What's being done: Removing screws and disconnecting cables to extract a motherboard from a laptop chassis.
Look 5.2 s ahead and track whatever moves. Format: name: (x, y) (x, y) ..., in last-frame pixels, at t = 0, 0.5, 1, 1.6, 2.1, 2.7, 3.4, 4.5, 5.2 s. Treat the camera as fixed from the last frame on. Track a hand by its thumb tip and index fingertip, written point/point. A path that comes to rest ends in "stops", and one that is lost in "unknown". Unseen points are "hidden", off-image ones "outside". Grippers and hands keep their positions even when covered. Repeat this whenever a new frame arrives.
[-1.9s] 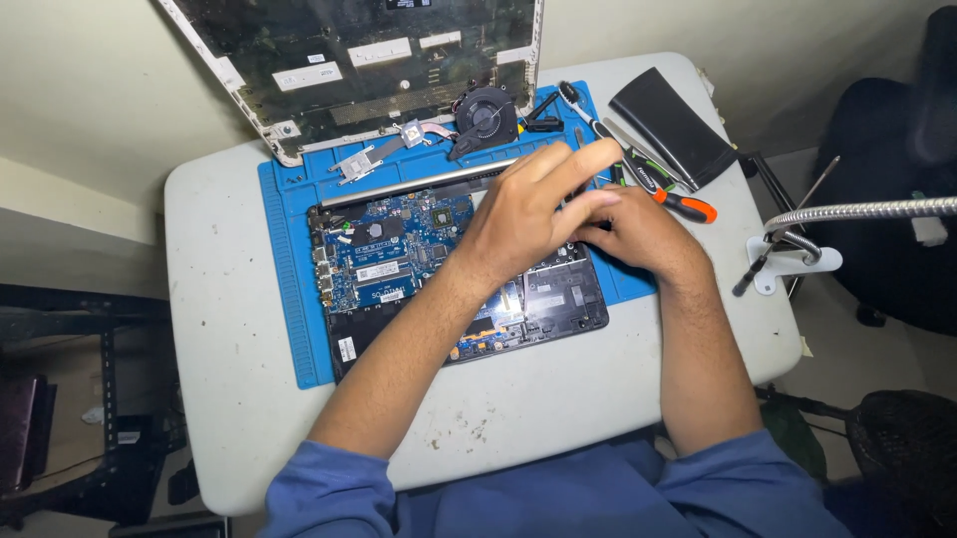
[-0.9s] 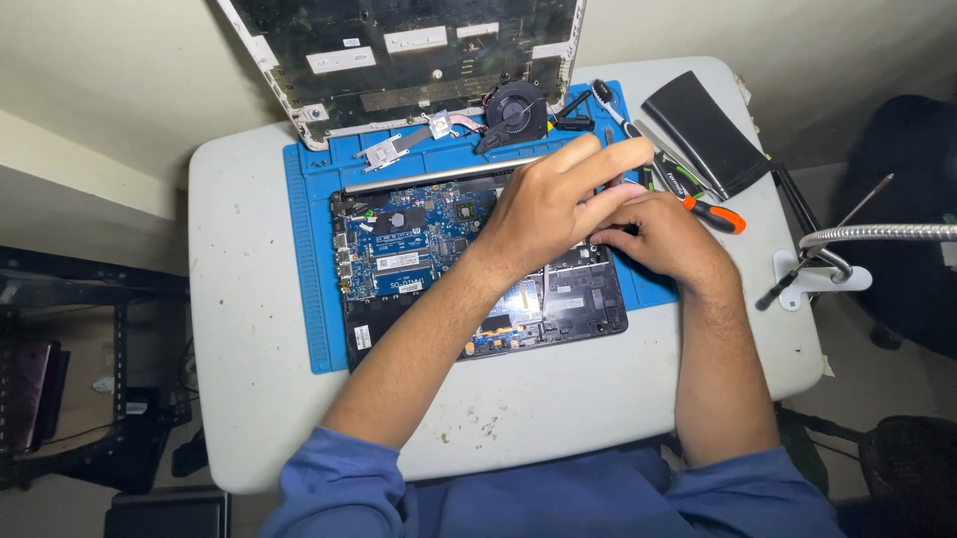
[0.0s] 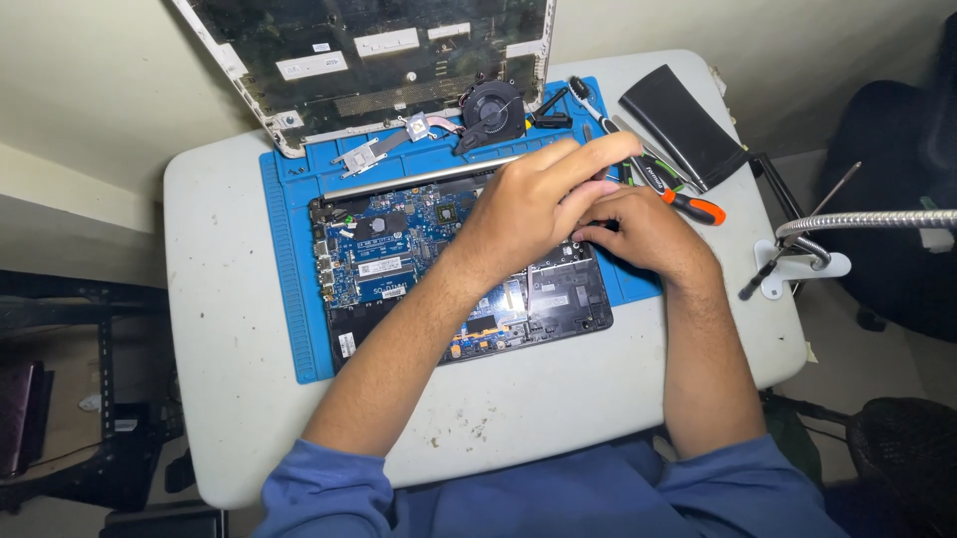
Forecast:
black precision screwdriver with blue cap: (613, 173) (621, 175) (618, 175) (490, 171) (411, 205) (412, 209) (437, 203) (449, 220) (451, 214)
left hand: (609, 184)/(634, 140) (610, 183)/(648, 142) (601, 187)/(637, 142) (497, 159)/(456, 114) (350, 189)/(316, 180) (365, 193)/(330, 183) (384, 203)/(353, 186) (422, 218)/(394, 200) (399, 209)/(372, 195)
right hand: (577, 236)/(573, 227) (576, 237)/(578, 226) (575, 236)/(577, 229) (569, 237)/(567, 226) (531, 215)/(523, 195) (518, 218)/(513, 206) (535, 205)/(541, 204) (511, 216)/(517, 214) (523, 211)/(541, 195)

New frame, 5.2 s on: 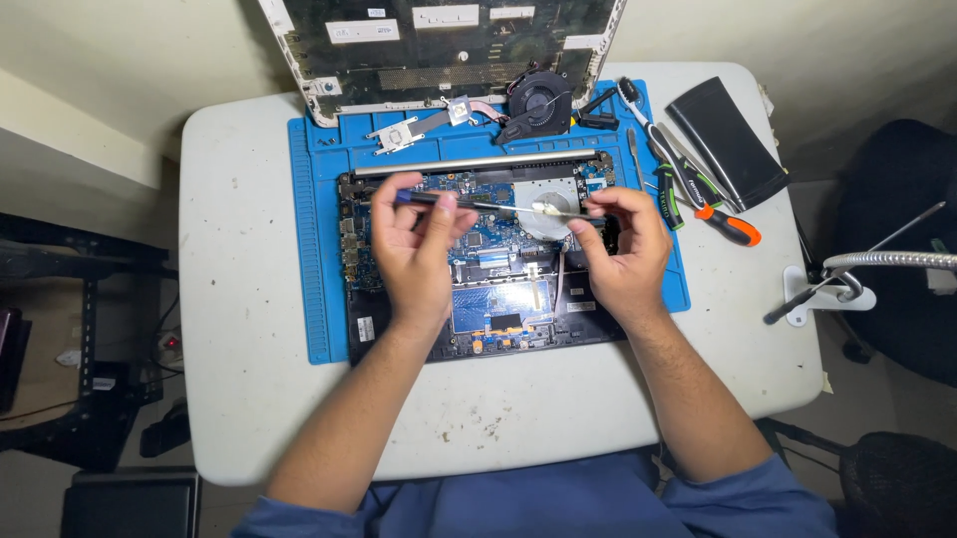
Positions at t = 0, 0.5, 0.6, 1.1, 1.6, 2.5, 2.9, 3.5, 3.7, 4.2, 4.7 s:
black precision screwdriver with blue cap: (496, 208) (375, 146) (375, 144) (416, 140) (425, 136) (414, 134) (433, 141) (430, 146) stops
left hand: (444, 197)/(415, 178) (316, 163)/(330, 169) (315, 163)/(329, 171) (398, 180)/(404, 163) (395, 178)/(405, 171) (385, 176)/(395, 170) (400, 184)/(408, 175) (397, 188)/(406, 179) stops
right hand: (572, 213)/(593, 199) (520, 251)/(522, 252) (515, 261)/(517, 264) (522, 247)/(507, 239) (503, 256)/(500, 251) (497, 307)/(512, 274) (466, 282)/(502, 259) (476, 267)/(500, 248) (477, 270)/(500, 251) (481, 272)/(495, 258) (476, 282)/(483, 277)

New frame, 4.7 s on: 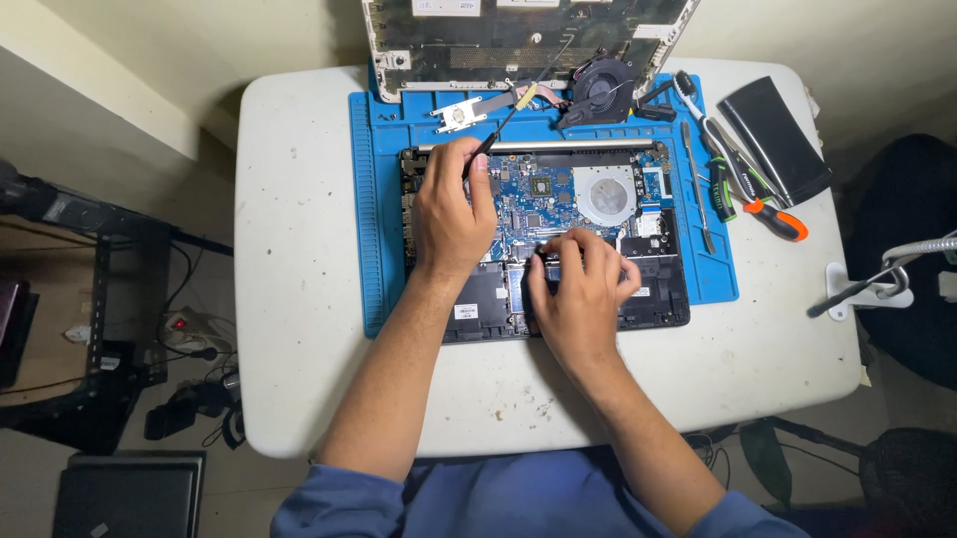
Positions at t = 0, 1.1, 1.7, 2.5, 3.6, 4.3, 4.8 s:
black precision screwdriver with blue cap: (510, 117) (411, 186) (339, 222) (336, 226) (342, 220) (347, 223) (350, 224)
left hand: (475, 158)/(483, 150) (363, 141)/(337, 112) (328, 135)/(335, 119) (334, 133)/(340, 117) (337, 134)/(343, 119) stops
right hand: (538, 260)/(548, 255) (595, 212)/(600, 186) (614, 228)/(620, 219) (697, 180)/(686, 176) (664, 200)/(662, 197) stops

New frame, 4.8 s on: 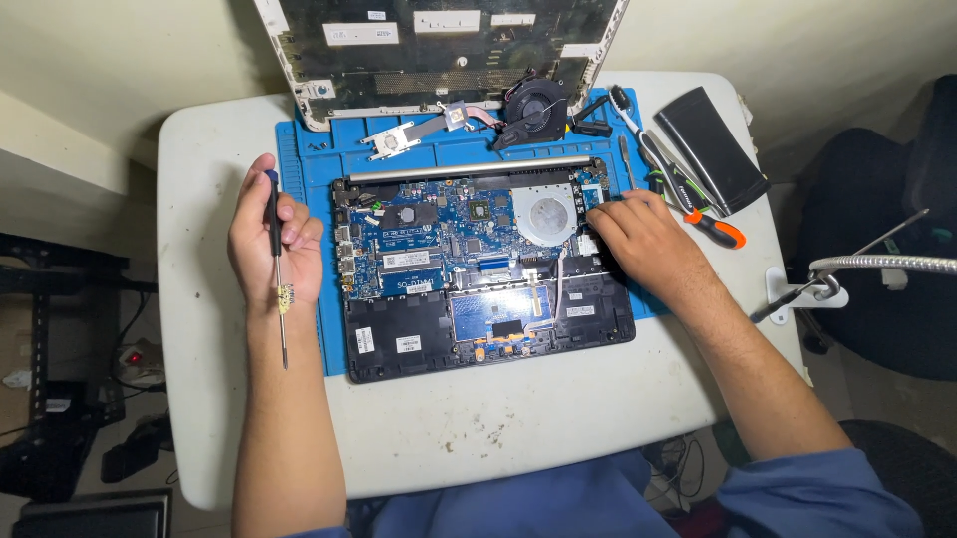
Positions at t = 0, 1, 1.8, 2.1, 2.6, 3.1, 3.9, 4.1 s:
small wireless card with white label: (589, 245) (589, 245) (589, 245) (589, 245) (589, 241) (593, 243) (466, 142) (456, 144)
right hand: (596, 219)/(594, 216) (608, 210)/(605, 201) (606, 247)/(589, 232) (605, 243)/(598, 234) (603, 246)/(598, 230) (601, 248)/(603, 235) (480, 142)/(473, 134) (470, 142)/(464, 136)

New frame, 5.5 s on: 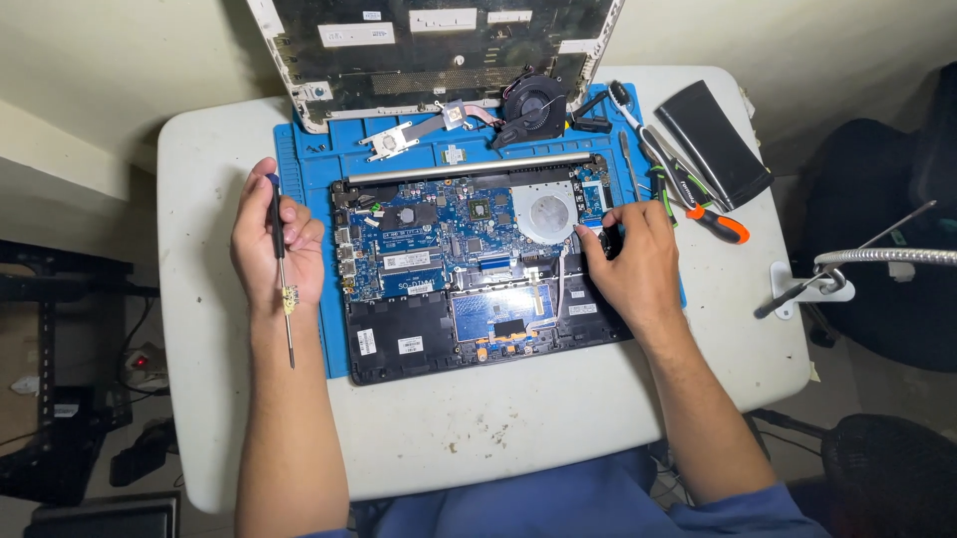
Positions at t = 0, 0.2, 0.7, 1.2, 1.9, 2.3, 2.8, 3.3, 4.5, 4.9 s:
short white ribbon cable with blue ends: (595, 209) (596, 211) (597, 233) (595, 200) (454, 147) stops
left hand: (264, 179)/(270, 160) (264, 180)/(269, 160) (264, 179)/(268, 160) (267, 179)/(271, 159) (269, 179)/(273, 160) (267, 179)/(272, 161) (272, 180)/(279, 162) (265, 180)/(272, 160) (264, 180)/(271, 161) (228, 174)/(228, 155)
right hand: (583, 229)/(608, 225) (586, 229)/(609, 226) (589, 235)/(611, 229) (586, 200)/(599, 188) (456, 149)/(457, 139) (475, 173)/(472, 152) (527, 253)/(527, 229) (523, 264)/(528, 240) stops

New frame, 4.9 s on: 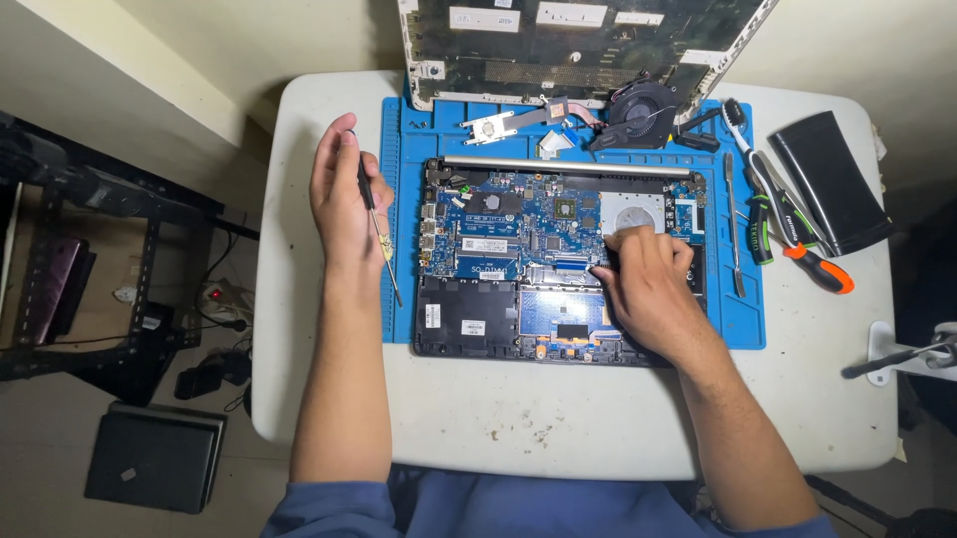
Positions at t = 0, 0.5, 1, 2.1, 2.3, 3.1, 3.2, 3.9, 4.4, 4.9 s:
black precision screwdriver with blue cap: (374, 218) (378, 218) (380, 219) (392, 316) (398, 309) (386, 313) (384, 315) (384, 330) (387, 331) (411, 325)
blue laptop motherboard: (520, 230) (520, 230) (520, 230) (520, 230) (519, 230) (520, 228) (521, 230) (543, 235) (550, 226) (535, 237)
left hand: (346, 135)/(348, 117) (354, 140)/(357, 122) (358, 143)/(361, 124) (411, 222)/(418, 219) (425, 219)/(418, 225) (420, 223)/(417, 227) (420, 225)/(417, 230) (436, 235)/(435, 227) (431, 237)/(437, 225) (427, 231)/(439, 206)
right hand: (597, 272)/(609, 251) (599, 272)/(613, 248) (601, 270)/(615, 246) (597, 270)/(610, 244) (599, 267)/(612, 241) (600, 270)/(611, 244) (603, 269)/(612, 242) (630, 275)/(641, 249) (642, 276)/(656, 246) (629, 282)/(634, 240)

